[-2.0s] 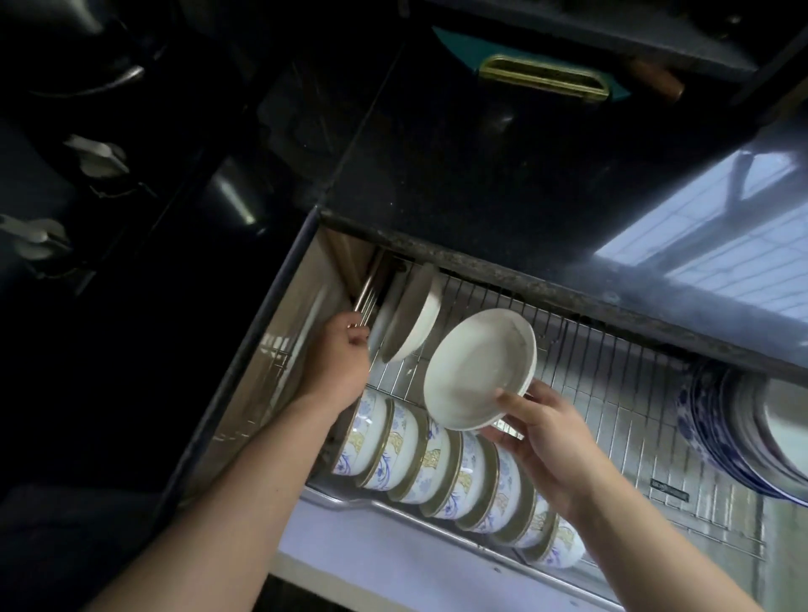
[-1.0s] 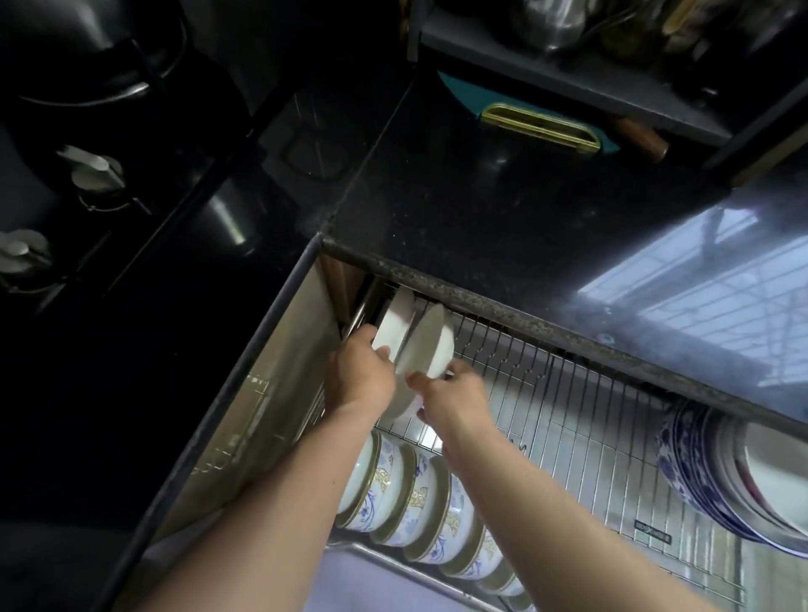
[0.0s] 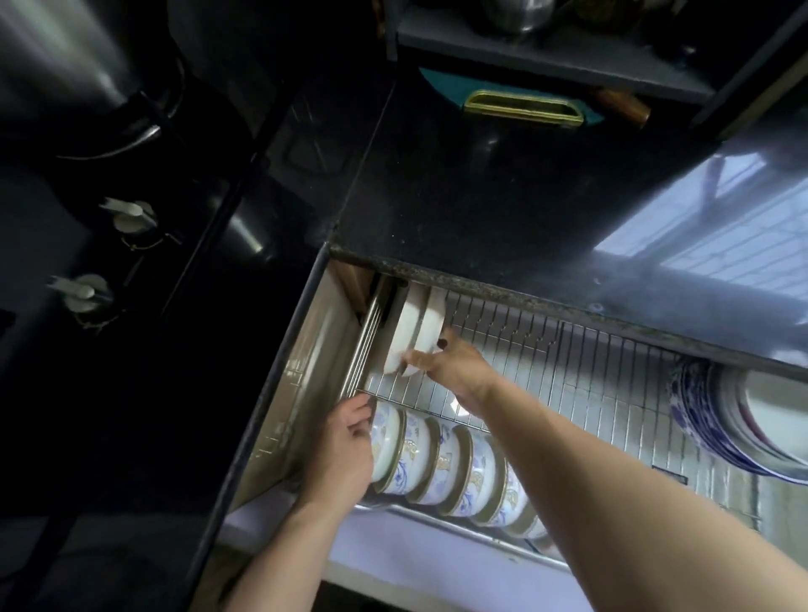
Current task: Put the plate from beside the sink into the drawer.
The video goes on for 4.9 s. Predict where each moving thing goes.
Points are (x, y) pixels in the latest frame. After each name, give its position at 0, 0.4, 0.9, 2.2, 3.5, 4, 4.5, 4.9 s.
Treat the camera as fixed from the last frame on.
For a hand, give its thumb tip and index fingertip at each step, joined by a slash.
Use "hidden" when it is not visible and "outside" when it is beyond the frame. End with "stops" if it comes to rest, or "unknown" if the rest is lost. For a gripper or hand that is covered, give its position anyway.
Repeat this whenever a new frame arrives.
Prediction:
left hand: (357, 430)/(366, 396) (443, 459)/(466, 428) outside unknown
right hand: (390, 351)/(428, 335) (560, 504)/(545, 442) outside unknown

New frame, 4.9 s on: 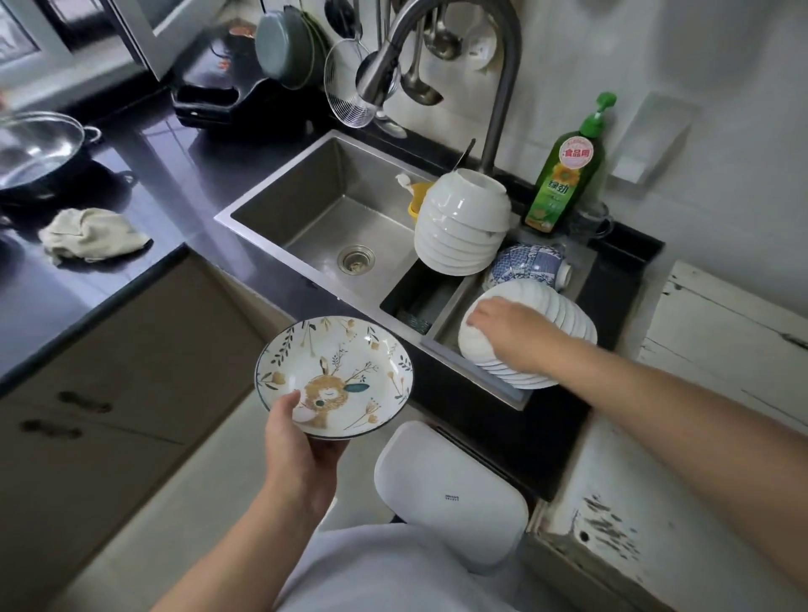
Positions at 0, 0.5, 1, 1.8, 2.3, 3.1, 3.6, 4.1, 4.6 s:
tan deer pattern plate: (333, 376) (340, 382) (347, 381) (45, 582) outside hidden hidden outside outside
tan deer pattern plate: (499, 321) (503, 320) (518, 290) (250, 427) outside hidden outside outside outside
left hand: (302, 393)/(316, 379) (310, 399)/(321, 381) (315, 397)/(325, 380) outside/(29, 584) outside unknown
right hand: (496, 339)/(471, 328) (552, 315)/(531, 320) (552, 283)/(548, 286) (299, 437)/(302, 408) outside outside outside outside outside

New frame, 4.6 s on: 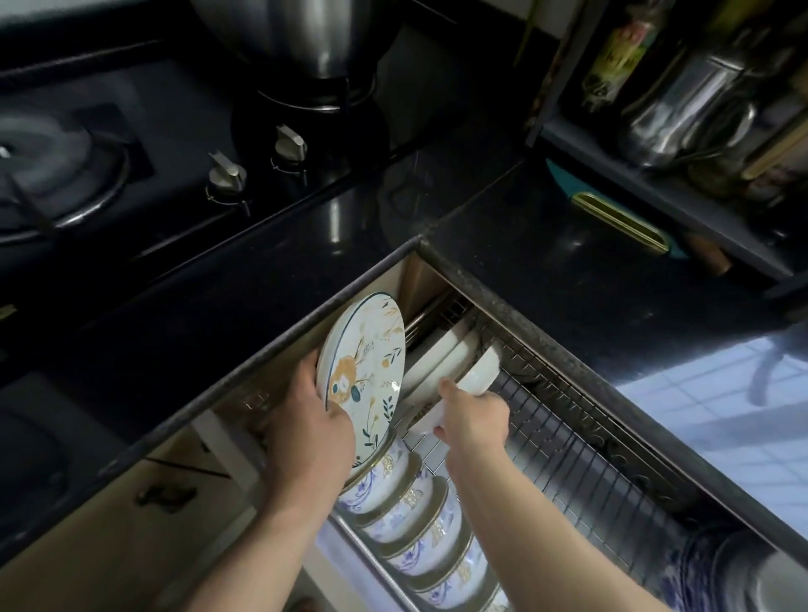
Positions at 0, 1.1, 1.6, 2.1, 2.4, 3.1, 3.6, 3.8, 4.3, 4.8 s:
tan deer pattern plate: (362, 376) (384, 401) (596, 520) (512, 418) (488, 392) (483, 386) (477, 375) (479, 379) (550, 440) hidden
tan deer pattern plate: (460, 389) (471, 368) (471, 368) (471, 368) (471, 368) (471, 368) (471, 368) (471, 368) hidden hidden
left hand: (323, 404)/(338, 348) (339, 432)/(350, 386) (389, 480)/(380, 458) (349, 506)/(338, 469) (349, 512)/(338, 466) (339, 514)/(327, 495) (341, 518)/(329, 490) (354, 509)/(337, 474) (514, 561)/(507, 585) unknown
right hand: (443, 377)/(450, 397) (483, 422)/(453, 435) (634, 536)/(588, 530) (492, 412)/(503, 427) (462, 386)/(470, 414) (454, 381)/(469, 406) (452, 365)/(474, 387) (447, 371)/(465, 397) outside unknown

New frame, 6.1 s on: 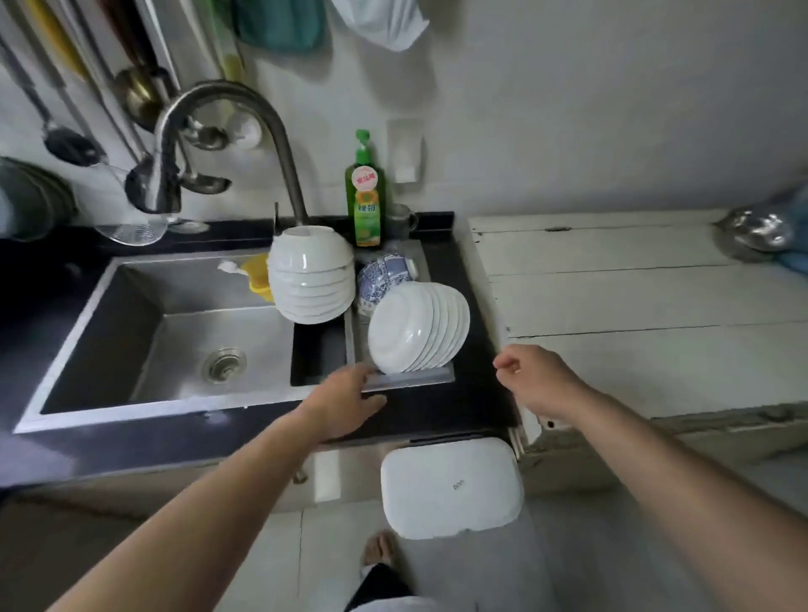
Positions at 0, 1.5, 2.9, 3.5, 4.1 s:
orange animal pattern plate: (399, 328) (368, 272) (247, 404) (263, 402) (355, 459)
orange animal pattern plate: hidden (406, 307) (394, 319) (381, 310) (403, 307)
left hand: (384, 395)/(374, 369) (376, 297)/(366, 272) (228, 437)/(222, 408) (248, 438)/(239, 407) (330, 507)/(288, 482)
right hand: (503, 365)/(494, 362) (461, 361)/(456, 360) (439, 328)/(415, 316) (408, 308)/(394, 302) (431, 293)/(419, 295)

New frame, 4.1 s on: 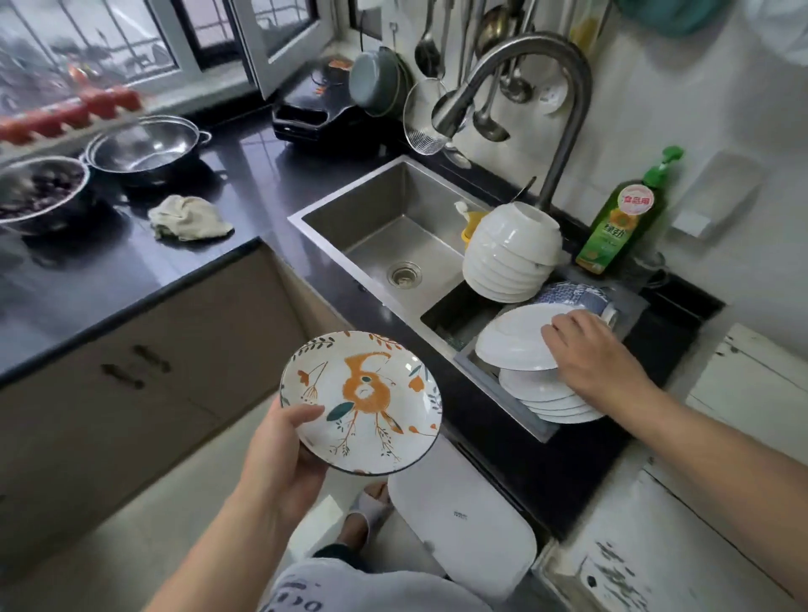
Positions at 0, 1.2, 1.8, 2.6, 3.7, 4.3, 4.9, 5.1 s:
orange animal pattern plate: (361, 403) hidden hidden outside outside outside outside outside
orange animal pattern plate: (530, 336) outside outside outside outside outside stops
right hand: (574, 346)/(561, 340) outside outside outside outside outside outside outside

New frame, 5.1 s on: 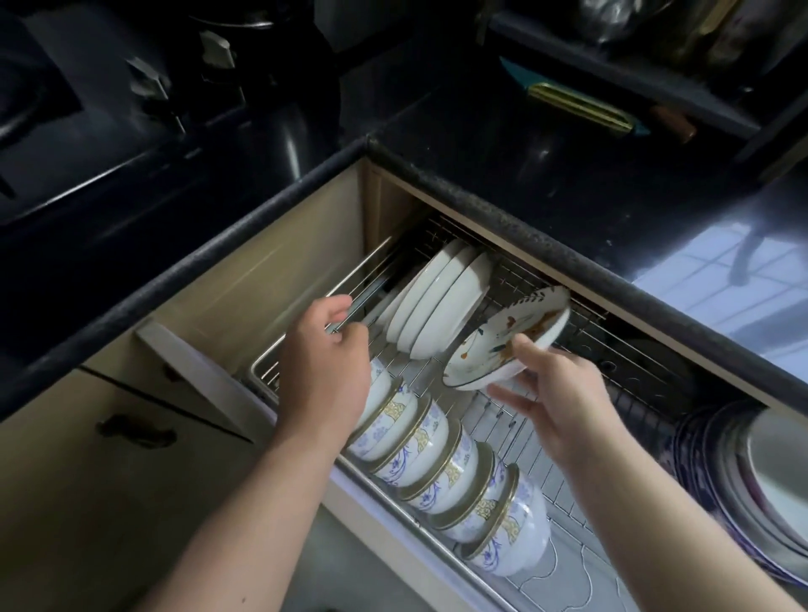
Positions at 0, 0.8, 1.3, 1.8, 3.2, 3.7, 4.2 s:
orange animal pattern plate: (508, 338) (462, 311) (453, 319) (453, 319) hidden hidden hidden
left hand: (354, 324)/(355, 288) (358, 335)/(374, 303) (388, 358)/(413, 355) unknown
right hand: (509, 345)/(507, 349) (443, 294)/(459, 310) (518, 437)/(527, 418) unknown

